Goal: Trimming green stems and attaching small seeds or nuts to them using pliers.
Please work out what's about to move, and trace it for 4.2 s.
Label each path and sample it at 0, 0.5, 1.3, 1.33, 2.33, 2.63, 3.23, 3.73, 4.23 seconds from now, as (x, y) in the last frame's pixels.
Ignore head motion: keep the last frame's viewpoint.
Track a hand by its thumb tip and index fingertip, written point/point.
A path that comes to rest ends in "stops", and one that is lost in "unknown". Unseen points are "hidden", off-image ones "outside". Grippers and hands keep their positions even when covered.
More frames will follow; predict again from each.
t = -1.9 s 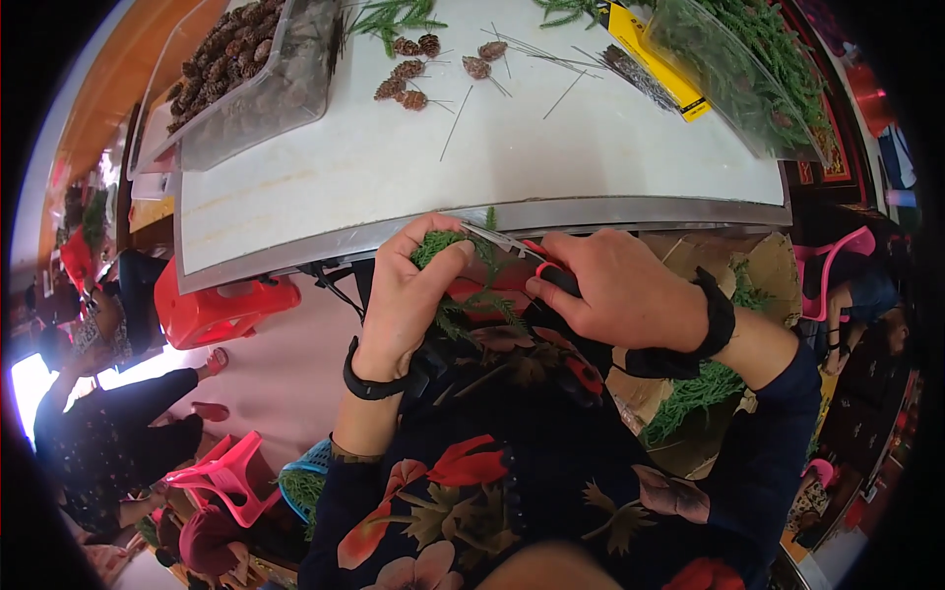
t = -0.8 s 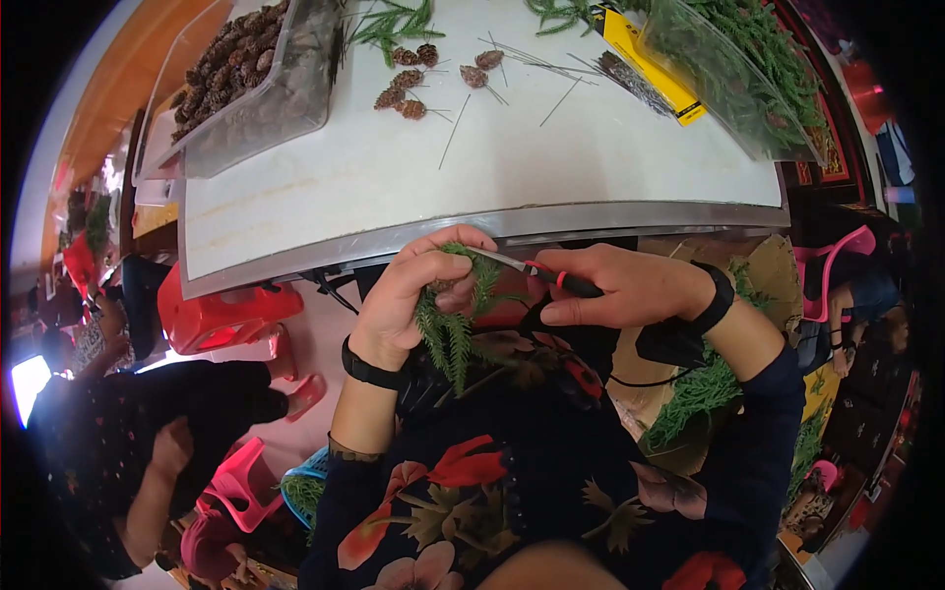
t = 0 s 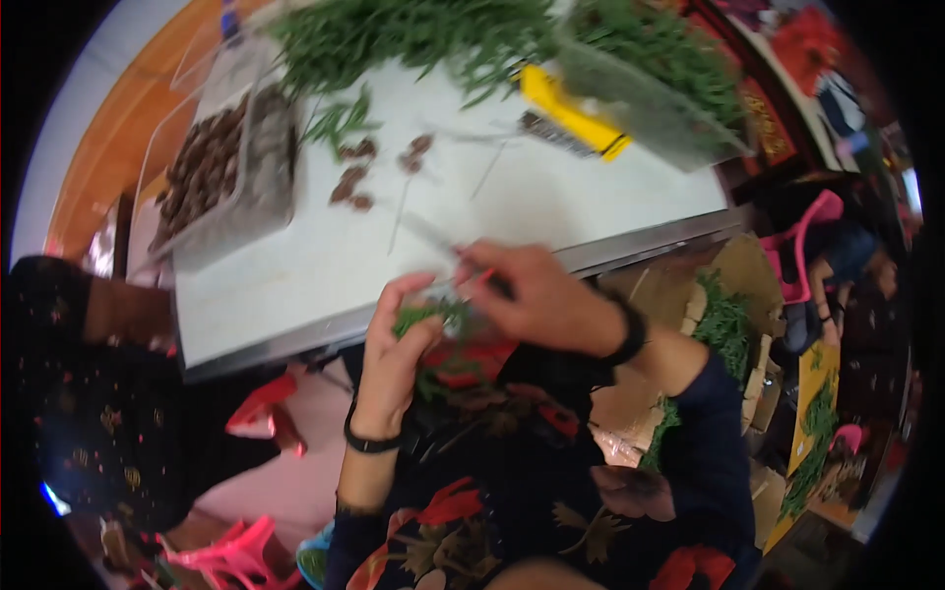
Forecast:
red-and-black needle-nose pliers: (465, 260) (444, 284) (702, 135) (707, 137) (609, 250) (587, 233) (494, 206) (507, 202) (507, 202)
green sprig ring with pine cone: (434, 327) (425, 332) (461, 526) (429, 511) hidden hidden hidden hidden hidden
small wired brown pine cone: (360, 202) (360, 202) (360, 202) (360, 202) (360, 202) (360, 202) (359, 196) (450, 231) (485, 267)
left hand: (437, 323)/(431, 281) (445, 332)/(438, 302) (408, 570)/(566, 581) (397, 581)/(564, 589) unknown
right hand: (465, 290)/(456, 262) (450, 312)/(456, 294) (687, 100)/(683, 79) (685, 112)/(681, 89) (585, 277)/(576, 254) (566, 263)/(562, 241) (496, 229)/(512, 190) (453, 218)/(438, 213) (487, 249)/(480, 255)

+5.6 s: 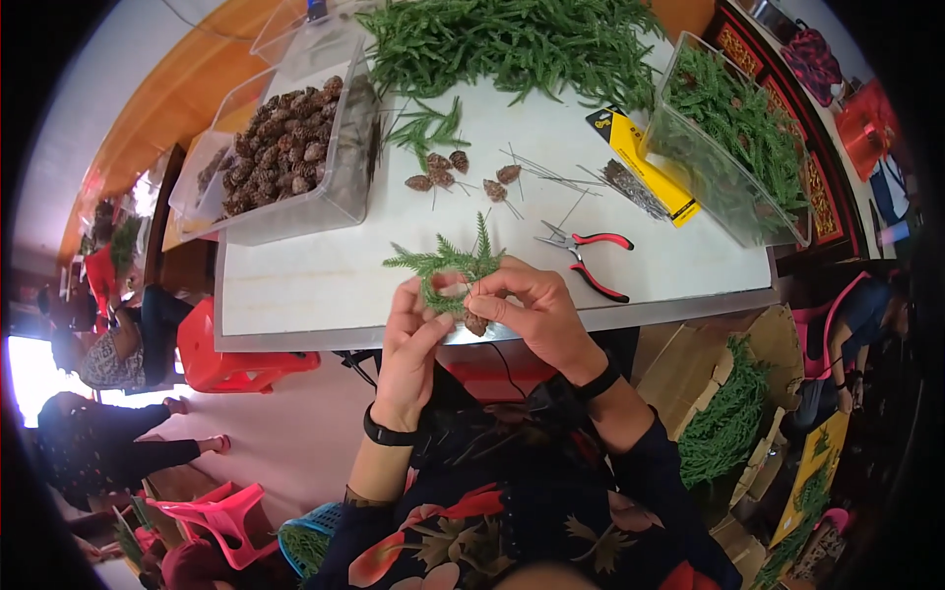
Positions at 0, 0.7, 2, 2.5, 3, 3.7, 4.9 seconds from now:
green artificial pine sprig: (447, 271) (454, 313) (442, 339) (380, 351) (455, 323) (492, 318) (454, 338)
left hand: (438, 315)/(433, 281) (440, 315)/(437, 303) (432, 340)/(441, 333) (360, 357)/(371, 345) (435, 326)/(448, 316) (491, 314)/(491, 306) (453, 330)/(452, 322)
right hand: (474, 306)/(472, 306) (478, 336)/(482, 330) (445, 350)/(446, 338) (403, 368)/(387, 342) (469, 351)/(464, 328) (504, 343)/(513, 318) (473, 314)/(466, 301)

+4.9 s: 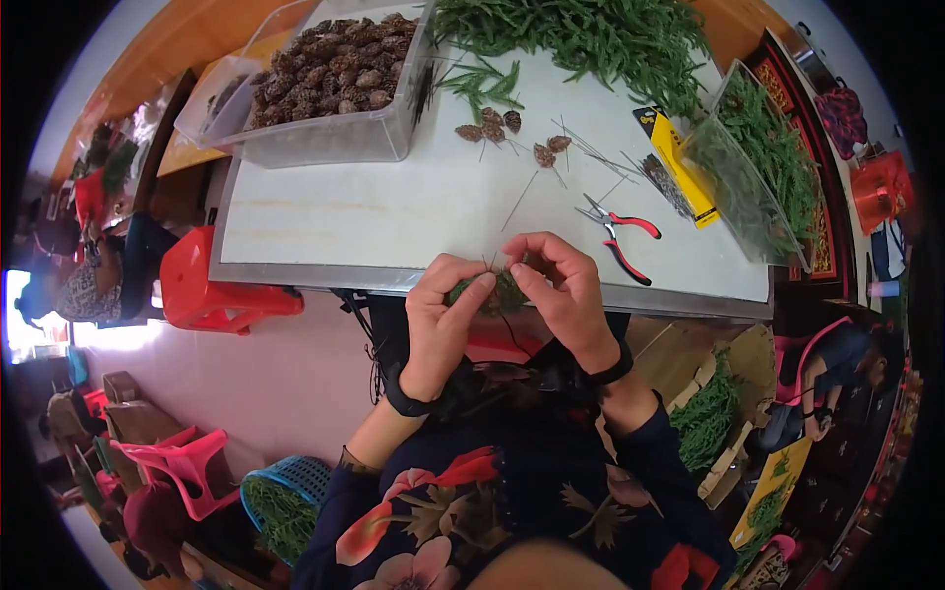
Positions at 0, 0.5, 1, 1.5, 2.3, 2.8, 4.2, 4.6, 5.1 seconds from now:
red-and-black needle-nose pliers: (614, 229) (614, 229) (614, 229) (614, 229) (614, 229) (611, 220) (530, 310) (532, 299) (523, 302)
green artificial pine sprig: (490, 289) (496, 309) (496, 331) (500, 341) (487, 318) (495, 319) (477, 369) (470, 379) (457, 386)
left hand: (488, 281)/(489, 272) (494, 293)/(498, 291) (495, 305)/(499, 304) (498, 319)/(500, 317) (476, 295)/(482, 296) (491, 294)/(489, 296) (474, 307)/(478, 316) (470, 318)/(475, 333) (463, 326)/(466, 344)
right hand: (514, 268)/(508, 254) (516, 279)/(512, 274) (509, 303)/(507, 296) (515, 304)/(506, 298) (568, 285)/(573, 259) (622, 251)/(627, 222) (534, 321)/(518, 290) (539, 311)/(518, 279) (534, 304)/(511, 288)

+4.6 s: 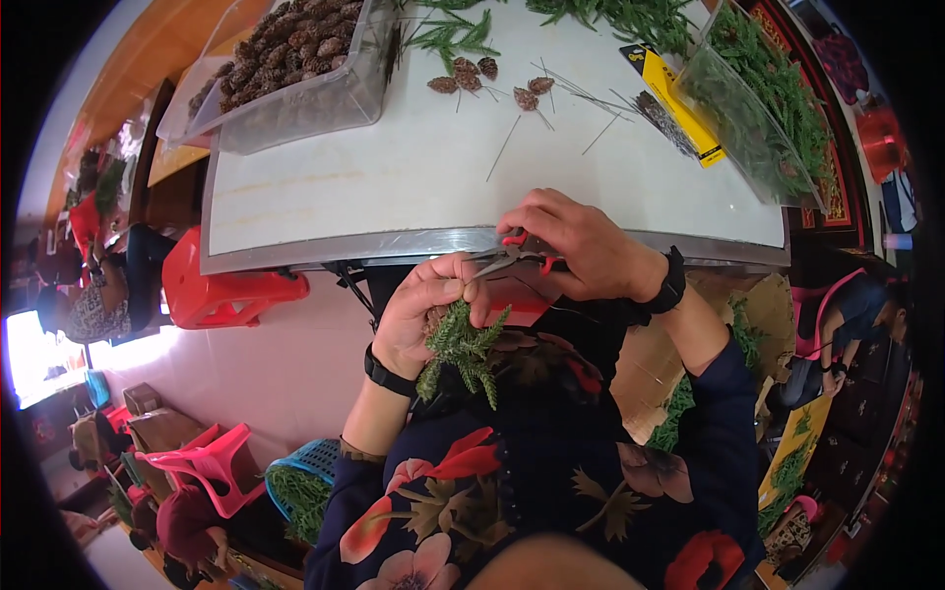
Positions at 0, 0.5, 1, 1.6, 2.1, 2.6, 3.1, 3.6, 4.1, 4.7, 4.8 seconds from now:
green artificial pine sprig: (462, 345) (448, 353) (460, 300) (449, 343) (463, 321) (450, 345) (473, 317) (472, 279) stops
left hand: (456, 278)/(464, 294) (448, 288)/(455, 307) (455, 263)/(460, 257) (458, 281)/(471, 296) (458, 264)/(465, 262) (459, 290)/(474, 297) (462, 271)/(476, 272) (476, 271)/(477, 244) (468, 264)/(463, 238) stops
right hand: (536, 265)/(508, 231) (529, 258)/(501, 242) (543, 277)/(530, 251) (542, 249)/(516, 232) (546, 279)/(533, 250) (548, 249)/(523, 234) (554, 259)/(539, 242) (539, 272)/(550, 253) (544, 289)/(540, 254) (526, 302)/(524, 275) (524, 298)/(522, 276)

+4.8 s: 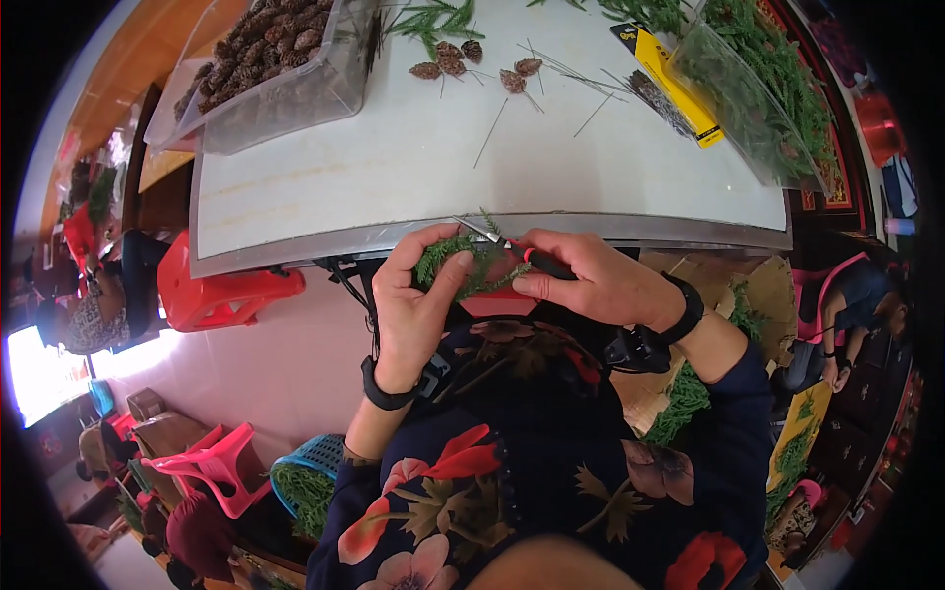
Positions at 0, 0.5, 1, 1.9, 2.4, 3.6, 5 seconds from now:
red-and-black needle-nose pliers: (523, 252) (527, 248) (520, 256) (523, 255) (524, 258) (521, 262) (379, 323)
green artificial pine sprig: (464, 264) (461, 261) (460, 270) (462, 278) (456, 312) (453, 329) (352, 343)
left hand: (465, 258)/(455, 235) (463, 253)/(456, 230) (460, 253)/(460, 230) (454, 255)/(458, 230) (440, 261)/(458, 252) (442, 272)/(461, 264) (340, 321)/(344, 310)
right hand: (518, 289)/(516, 266) (523, 284)/(535, 260) (520, 292)/(520, 263) (526, 290)/(535, 254) (547, 276)/(521, 234) (529, 288)/(508, 247) (379, 354)/(392, 332)

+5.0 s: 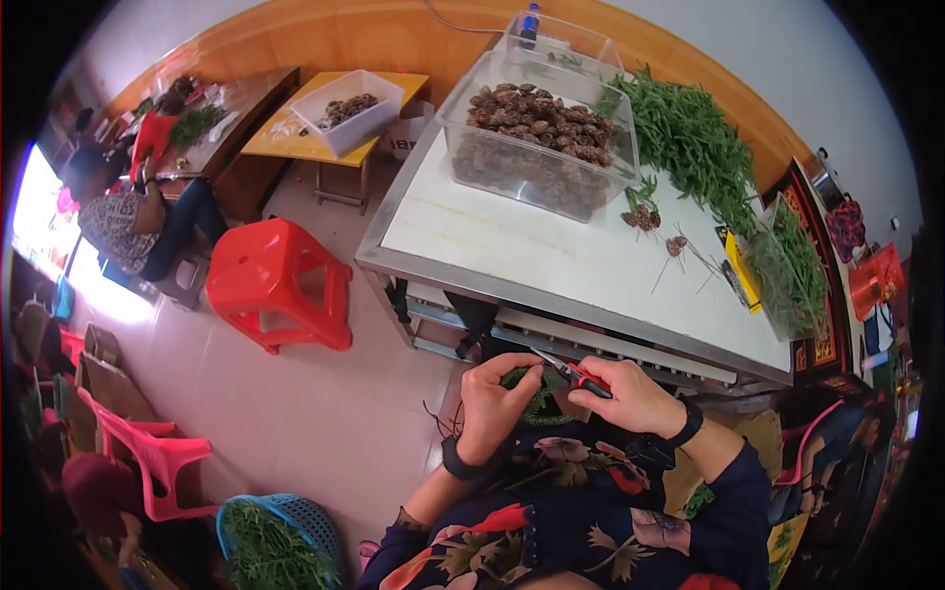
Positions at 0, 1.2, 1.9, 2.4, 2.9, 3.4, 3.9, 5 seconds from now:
red-and-black needle-nose pliers: (577, 376) (641, 363) (649, 352) (637, 348) (654, 331) (654, 353) (662, 364) (663, 339)
green artificial pine sprig: (533, 391) (603, 366) (618, 355) (609, 354) (614, 364) (621, 361) (631, 373) (635, 364)
left hand: (535, 367)/(535, 361) (605, 355)/(602, 337) (616, 340)/(613, 325) (608, 338)/(605, 322) (609, 344)/(609, 335) (615, 350)/(617, 335) (627, 358)/(628, 343) (625, 332)/(631, 328)
right hand: (572, 401)/(581, 387) (643, 387)/(646, 370) (649, 372)/(649, 362) (640, 370)/(638, 356) (671, 324)/(668, 301) (662, 377)/(649, 345) (670, 391)/(652, 365) (668, 359)/(661, 329)

